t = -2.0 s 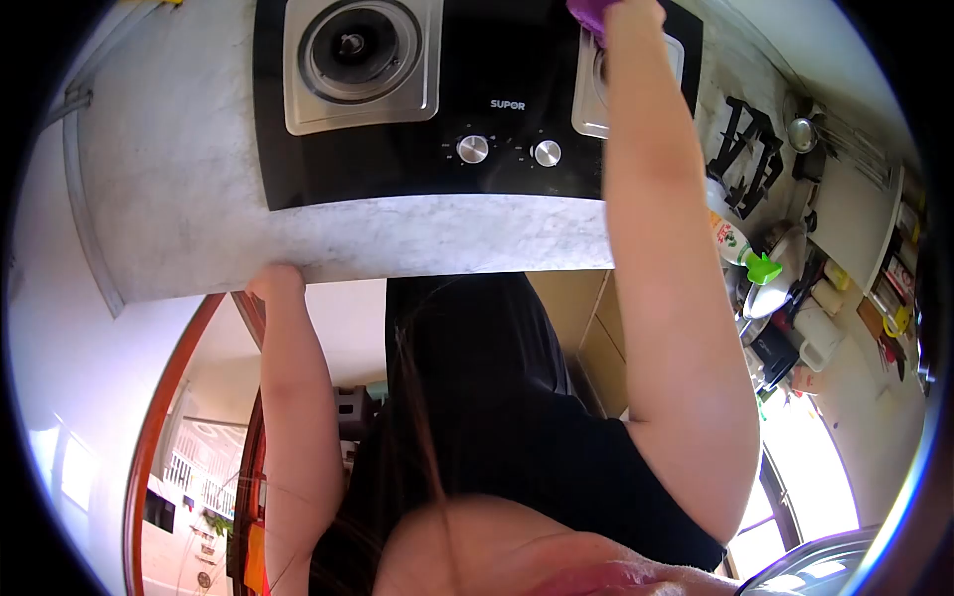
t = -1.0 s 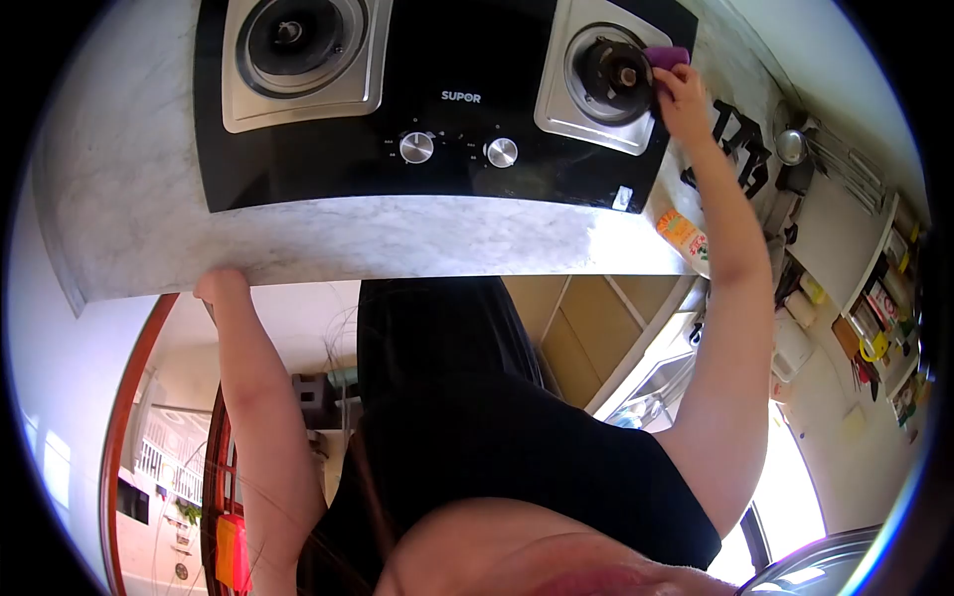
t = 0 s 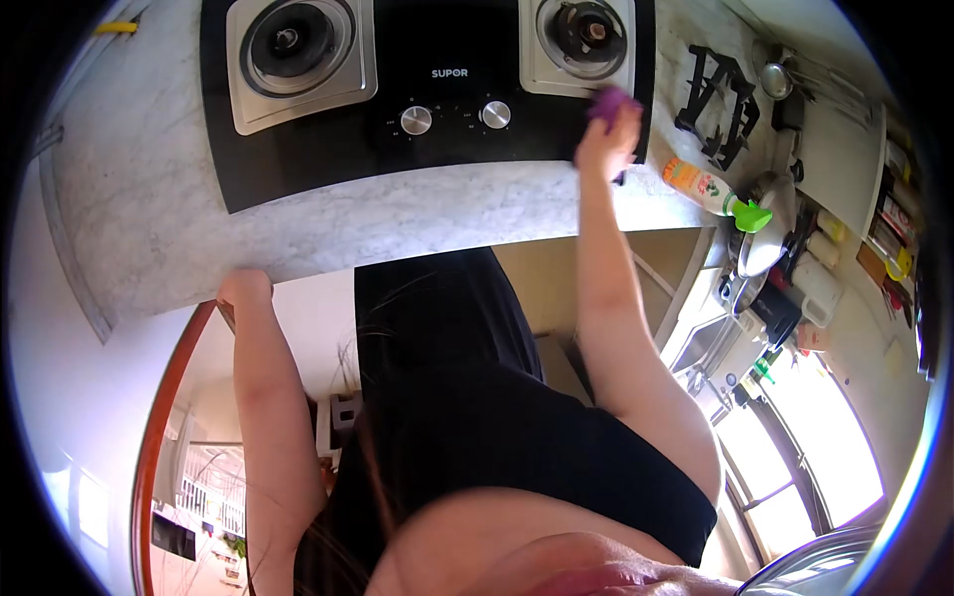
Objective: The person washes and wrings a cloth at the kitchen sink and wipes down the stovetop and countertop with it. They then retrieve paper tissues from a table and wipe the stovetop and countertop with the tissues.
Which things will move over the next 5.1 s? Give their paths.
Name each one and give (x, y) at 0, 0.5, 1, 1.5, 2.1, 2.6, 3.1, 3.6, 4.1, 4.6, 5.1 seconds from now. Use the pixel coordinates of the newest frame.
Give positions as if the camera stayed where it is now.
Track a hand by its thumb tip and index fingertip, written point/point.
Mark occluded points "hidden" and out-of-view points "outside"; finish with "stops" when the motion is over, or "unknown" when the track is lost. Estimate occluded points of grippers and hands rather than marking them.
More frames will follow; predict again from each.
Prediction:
purple cloth with black trim: (607, 110) (622, 143) (538, 179) (507, 190) (619, 158) (533, 122) (452, 156) (467, 105) (456, 118) (470, 216) (486, 182)
right hand: (594, 122)/(616, 101) (608, 143)/(636, 132) (540, 199)/(542, 172) (499, 202)/(512, 176) (621, 151)/(644, 148) (519, 126)/(522, 97) (448, 148)/(441, 124) (446, 120)/(428, 89) (456, 156)/(441, 126) (499, 244)/(488, 222) (438, 185)/(494, 152)

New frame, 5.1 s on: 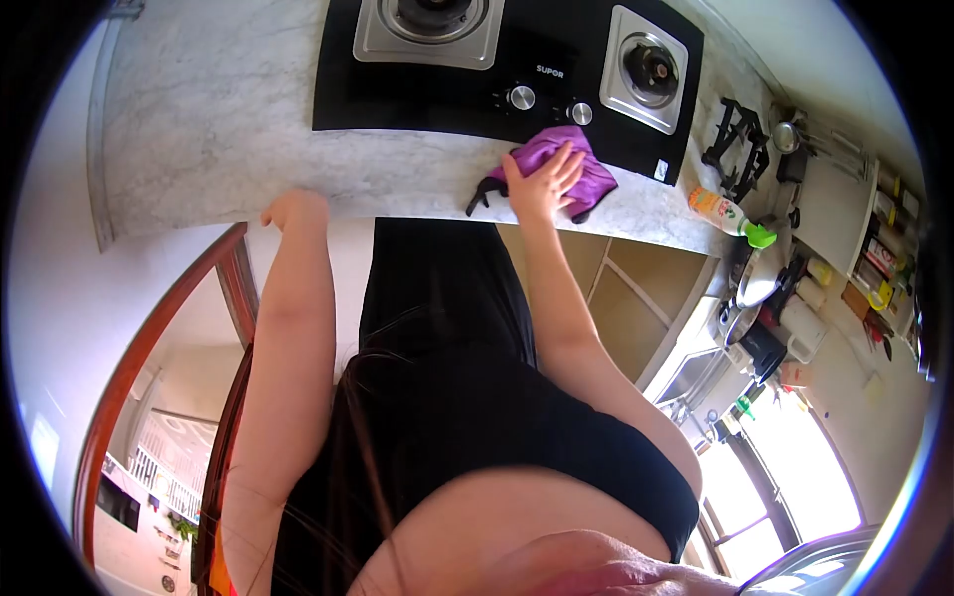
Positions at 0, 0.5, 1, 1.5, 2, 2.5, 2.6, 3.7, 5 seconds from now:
purple cloth with black trim: (559, 168) (564, 74) (541, 173) (584, 69) (556, 169) (539, 83) (522, 79) (629, 82) (640, 37)
right hand: (517, 162)/(571, 145) (552, 81)/(565, 54) (538, 185)/(535, 158) (593, 94)/(573, 76) (566, 167)/(566, 140) (535, 79)/(521, 79) (520, 78)/(510, 79) (609, 91)/(621, 73) (645, 37)/(651, 29)

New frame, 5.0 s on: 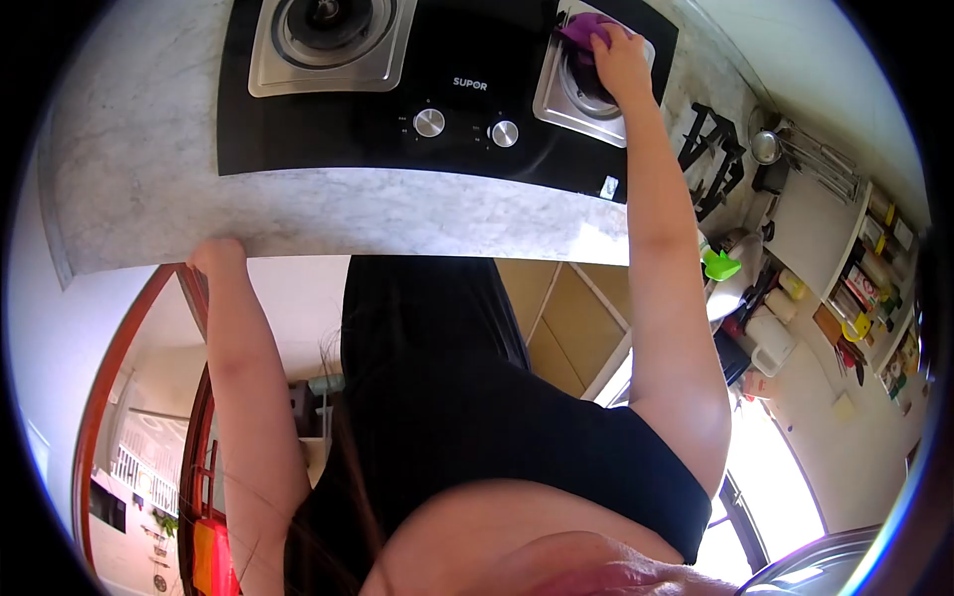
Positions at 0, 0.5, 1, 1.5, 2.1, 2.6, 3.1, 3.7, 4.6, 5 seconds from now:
purple cloth with black trim: (590, 34) (630, 87) (621, 52) (648, 68) (556, 84) (566, 107) (545, 26) (675, 36) outside (716, 34)
left hand: (228, 246)/(223, 247) (226, 246)/(223, 247) (226, 246)/(224, 245) (224, 248)/(222, 248) (228, 249)/(222, 247) (226, 244)/(220, 247) (229, 245)/(223, 246) (225, 255)/(220, 254) (205, 240)/(214, 240) (200, 248)/(210, 240)
right hand: (595, 35)/(606, 24) (625, 90)/(642, 87) (645, 50)/(635, 32) (648, 78)/(642, 65) (556, 88)/(568, 80) (577, 122)/(588, 105) (546, 1)/outside (676, 36)/(690, 36) outside (711, 33)/(722, 25)

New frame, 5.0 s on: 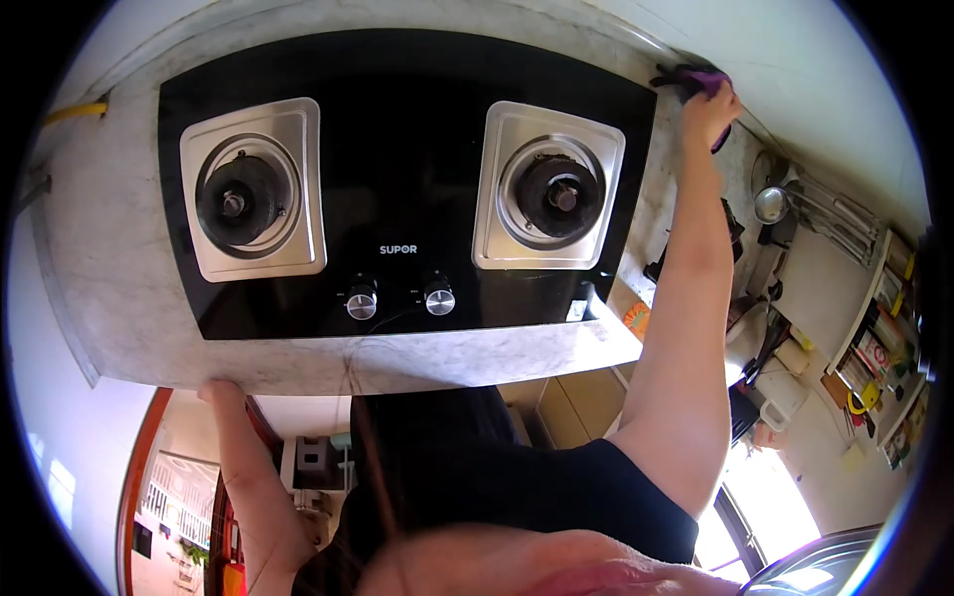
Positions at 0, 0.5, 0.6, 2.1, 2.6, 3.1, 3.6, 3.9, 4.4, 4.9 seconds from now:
purple cloth with black trim: (705, 88) (397, 16) (487, 24) (656, 199) (628, 283) (520, 297) (549, 358) (321, 366) (472, 376) (483, 379)
left hand: (207, 379)/(215, 367) (206, 381)/(213, 372) (207, 381)/(214, 370) (233, 394)/(227, 384) (235, 397)/(231, 387) (234, 396)/(229, 383) (234, 394)/(230, 383) (235, 399)/(231, 385) (231, 382)/(233, 376) (369, 517)/(377, 510)
right hand: (698, 88)/(712, 74) (445, 10)/outside (531, 28)/(510, 13) (640, 216)/(653, 202) (614, 297)/(627, 280) (504, 307)/(512, 284) (520, 356)/(542, 342) (310, 384)/(299, 364) (465, 391)/(453, 376) (463, 391)/(461, 376)

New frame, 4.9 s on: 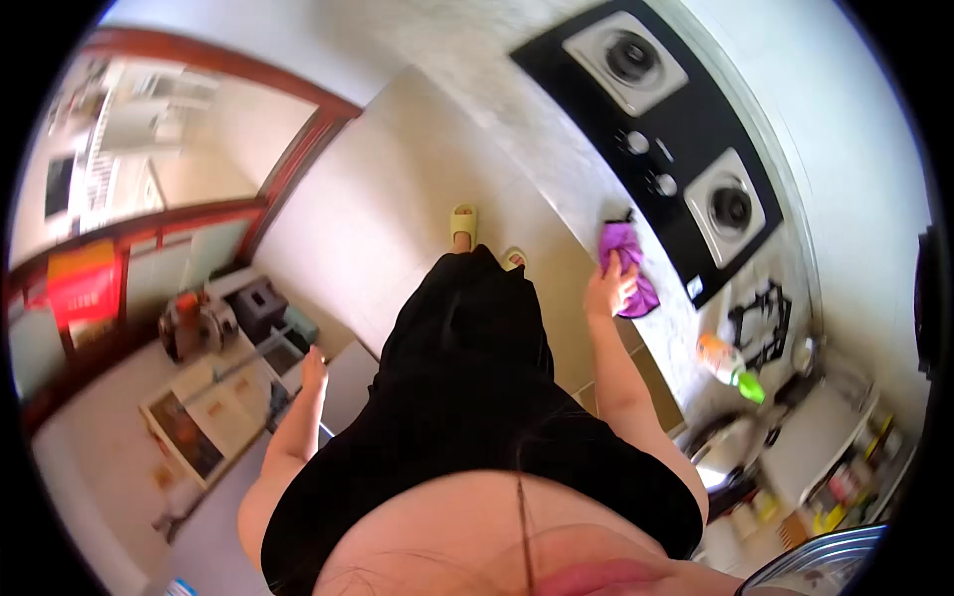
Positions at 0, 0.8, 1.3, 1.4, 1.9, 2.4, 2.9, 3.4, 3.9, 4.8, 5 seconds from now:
purple cloth with black trim: (626, 268) (272, 123) (140, 191) (126, 188) (99, 153) (93, 120) (98, 125) (91, 132) (91, 111) stops
left hand: (312, 345)/(320, 352) (331, 397)/(346, 392) (136, 252)/(145, 238) (125, 222)/(134, 207) (89, 180)/(92, 171) (95, 148)/(99, 143) (92, 123)/(97, 118) (92, 125)/(90, 134) (99, 107)/(96, 117) (93, 102)/(90, 111) (90, 107)/(87, 116)
right hand: (599, 268)/(613, 254) (268, 115)/(264, 107) (136, 169)/(128, 183) (120, 162)/(113, 176) (106, 113)/(99, 126) (91, 96)/(86, 106) (83, 109)/(80, 111) unknown

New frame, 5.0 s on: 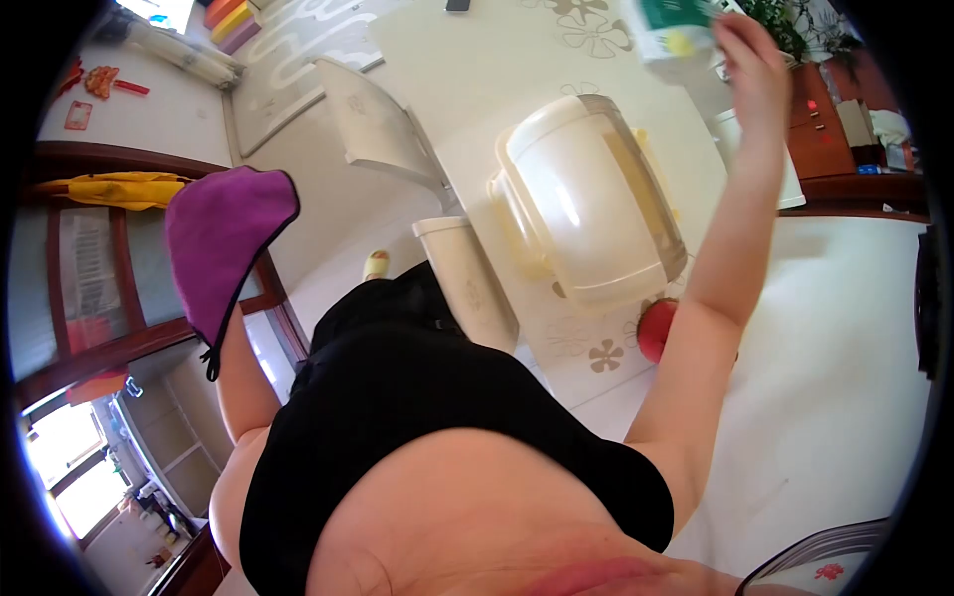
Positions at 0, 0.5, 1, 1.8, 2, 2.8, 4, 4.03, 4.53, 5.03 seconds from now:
purple cloth with black trim: (224, 241) (211, 177) (253, 54) (276, 38) (278, 40) (268, 44) (194, 138) (190, 149) (135, 379) (192, 457)
green and white tissue pack: (671, 25) (443, 85) (461, 95) (480, 100) (480, 100) (480, 100) (480, 100) (480, 100) (480, 100) hidden
white paper tissues: hidden hidden hidden (436, 42) (423, 102) (426, 42) (456, 50) (454, 35) (156, 173) (135, 394)
left hand: (249, 229)/(235, 206) (232, 165)/(229, 147) (264, 49)/(269, 37) (286, 37)/(292, 28) (285, 39)/(291, 30) (278, 40)/(282, 34) (204, 133)/(205, 129) (200, 145)/(200, 142) (138, 374)/(137, 373) (192, 465)/(194, 466)
right hand: (705, 28)/(702, 14) (444, 98)/(438, 91) (475, 89)/(472, 77) (462, 26)/(465, 25) (453, 76)/(453, 72) (448, 41)/(446, 31) (475, 42)/(491, 41) (470, 28)/(489, 26) (161, 194)/(162, 170) (146, 411)/(140, 408)

